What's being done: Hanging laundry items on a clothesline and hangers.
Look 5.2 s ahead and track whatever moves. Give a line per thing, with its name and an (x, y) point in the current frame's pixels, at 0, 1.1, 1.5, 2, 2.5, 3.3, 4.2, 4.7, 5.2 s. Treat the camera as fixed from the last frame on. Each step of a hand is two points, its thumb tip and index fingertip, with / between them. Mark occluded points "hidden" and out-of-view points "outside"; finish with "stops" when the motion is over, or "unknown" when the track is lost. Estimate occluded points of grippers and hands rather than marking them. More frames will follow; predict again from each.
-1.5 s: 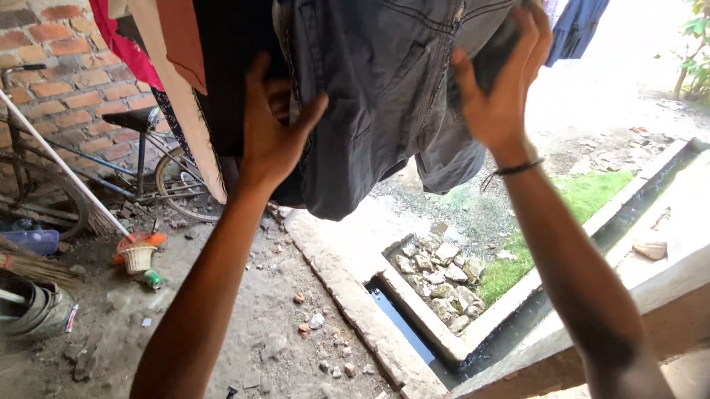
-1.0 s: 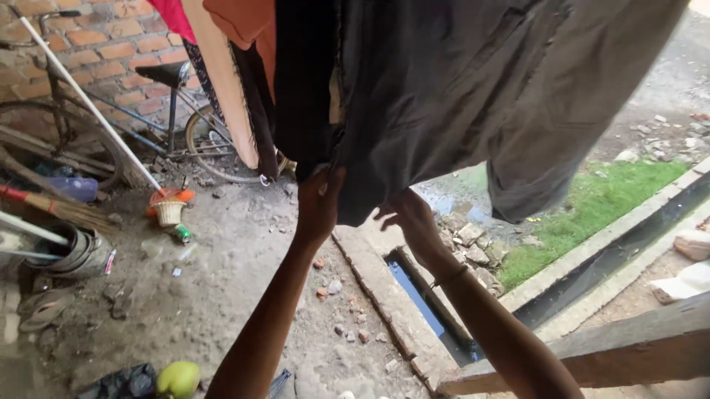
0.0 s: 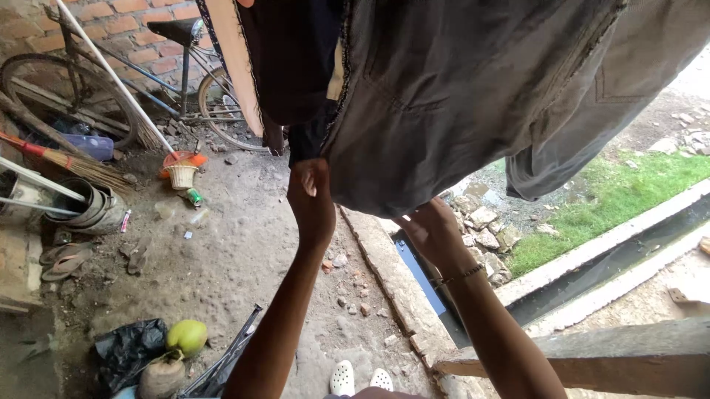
dark gray shorts: (488, 89) (483, 91) (477, 98) (485, 110) (483, 103) (479, 109) (418, 107) (408, 100) (419, 103)
left hand: (327, 163)/(325, 179) (351, 218)/(366, 205) (331, 226)/(342, 201) (307, 216)/(303, 207) (325, 216)/(327, 196) (322, 214)/(340, 208) (316, 217)/(325, 216) (469, 217)/(454, 184) (442, 245)/(431, 235)
right hand: (415, 193)/(400, 190) (420, 179)/(389, 176) (415, 190)/(389, 188) (420, 193)/(394, 189) (429, 181)/(389, 190) (417, 186)/(394, 186) (563, 179)/(524, 168) (504, 209)/(488, 202) (514, 235)/(492, 237)

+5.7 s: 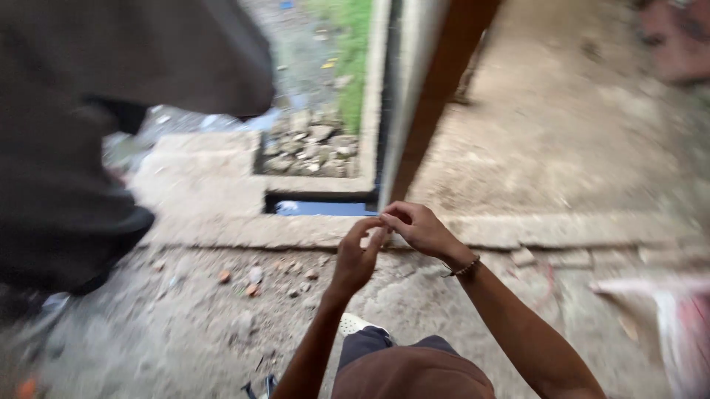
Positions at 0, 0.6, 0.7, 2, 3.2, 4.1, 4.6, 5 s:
left hand: (382, 229)/(383, 221) (619, 286)/(621, 275) (651, 302)/(655, 289) outside outside outside unknown
right hand: (385, 218)/(383, 221) (665, 297)/(655, 293) outside/(706, 329) outside outside outside outside unknown

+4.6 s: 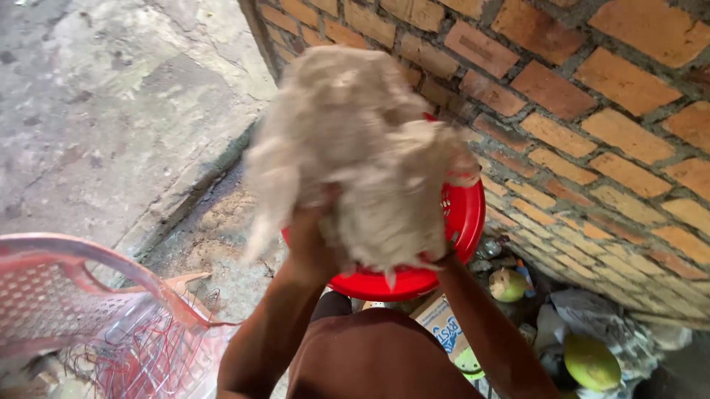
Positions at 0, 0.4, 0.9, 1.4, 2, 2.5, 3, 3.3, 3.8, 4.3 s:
white lace-trimmed garment: (355, 161) (312, 178) (235, 193) (177, 176) (164, 345) outside outside outside outside outside
left hand: (344, 178)/(340, 141) (256, 194)/(272, 185) (166, 188)/(187, 161) (128, 147)/(138, 99) (143, 390)/(132, 358) outside outside outside outside outside
right hand: (394, 206)/(397, 189) (403, 117)/(398, 121) (404, 107)/(403, 106) (357, 123)/(352, 89) (275, 314)/(212, 261) (196, 336)/(184, 337) outside outside outside outside

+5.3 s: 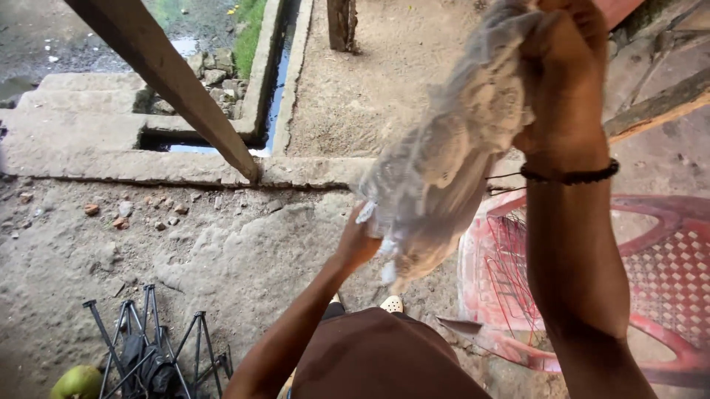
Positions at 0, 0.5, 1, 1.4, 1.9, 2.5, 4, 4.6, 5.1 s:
white lace-trimmed garment: (444, 161) (404, 137) (374, 141) (338, 190) (342, 219) (342, 180) (391, 159) (400, 248) (411, 220)
left hand: (389, 229)/(385, 208) (256, 82)/(272, 80) (348, 17)/outside (236, 56)/(231, 60) (343, 109)/(339, 113) (253, 106)/(243, 103) (315, 114)/(330, 121) (416, 251)/(435, 243) (355, 220)/(359, 202)
right hand: (545, 26)/(558, 63) (559, 61)/(555, 64) (383, 140)/(392, 119) (408, 170)/(406, 176) (360, 211)/(355, 184) (451, 141)/(443, 142) (524, 77)/(517, 86) (406, 182)/(400, 179) (426, 194)/(424, 192)

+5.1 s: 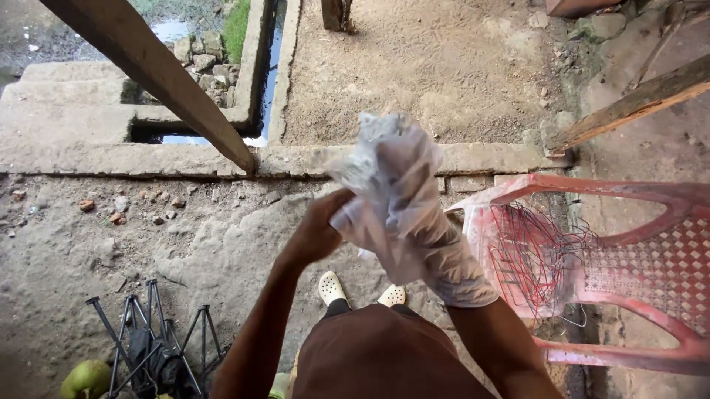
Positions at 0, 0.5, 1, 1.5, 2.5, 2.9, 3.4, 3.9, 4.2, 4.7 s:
white lace-trimmed garment: (405, 211) (377, 203) (421, 217) (344, 214) (417, 191) (422, 189) (404, 173) (417, 184) (419, 185) (358, 212)
left hand: (349, 215)/(352, 196) (278, 197)/(279, 196) (419, 213)/(400, 129) (405, 169)/(405, 177) (447, 245)/(441, 250) (438, 255)/(431, 246) (438, 231)/(440, 225) (448, 270)/(450, 267) (451, 286)/(456, 273) (298, 161)/(295, 170)
right hand: (419, 183)/(417, 181) (459, 180)/(461, 184) (409, 160)/(411, 166) (385, 190)/(395, 195) (431, 179)/(419, 163) (427, 160)/(412, 147) (422, 148)/(406, 141) (422, 148)/(402, 145) (418, 155)/(394, 152) (400, 214)/(380, 208)

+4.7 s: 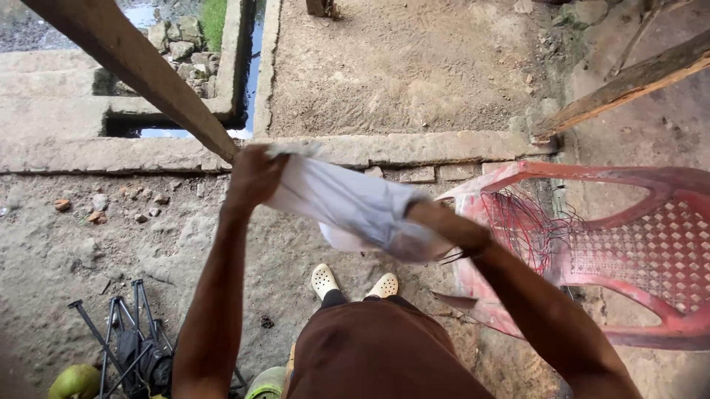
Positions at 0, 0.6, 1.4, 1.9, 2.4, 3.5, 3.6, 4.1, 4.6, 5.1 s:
white lace-trimmed garment: (349, 205) (317, 142) (362, 155) (405, 157) (395, 171) (310, 194) (335, 215) (343, 214) (372, 200) (354, 200)
left hand: (287, 153)/(284, 162) (327, 107)/(333, 115) (335, 196)/(307, 156) (361, 192)/(351, 190) (331, 183)/(335, 177) (286, 123)/(272, 90) (315, 152)/(295, 107) (306, 185)/(299, 186) (353, 193)/(346, 198) (375, 167)/(378, 181)
right hand: (392, 208)/(372, 201) (372, 189)/(382, 141) (409, 103)/(413, 116) (475, 72)/(487, 87) (462, 85)/(468, 89) (367, 217)/(353, 191) (356, 205)/(339, 172) (395, 197)/(407, 192) (381, 130)/(401, 118) (373, 155)/(358, 169)

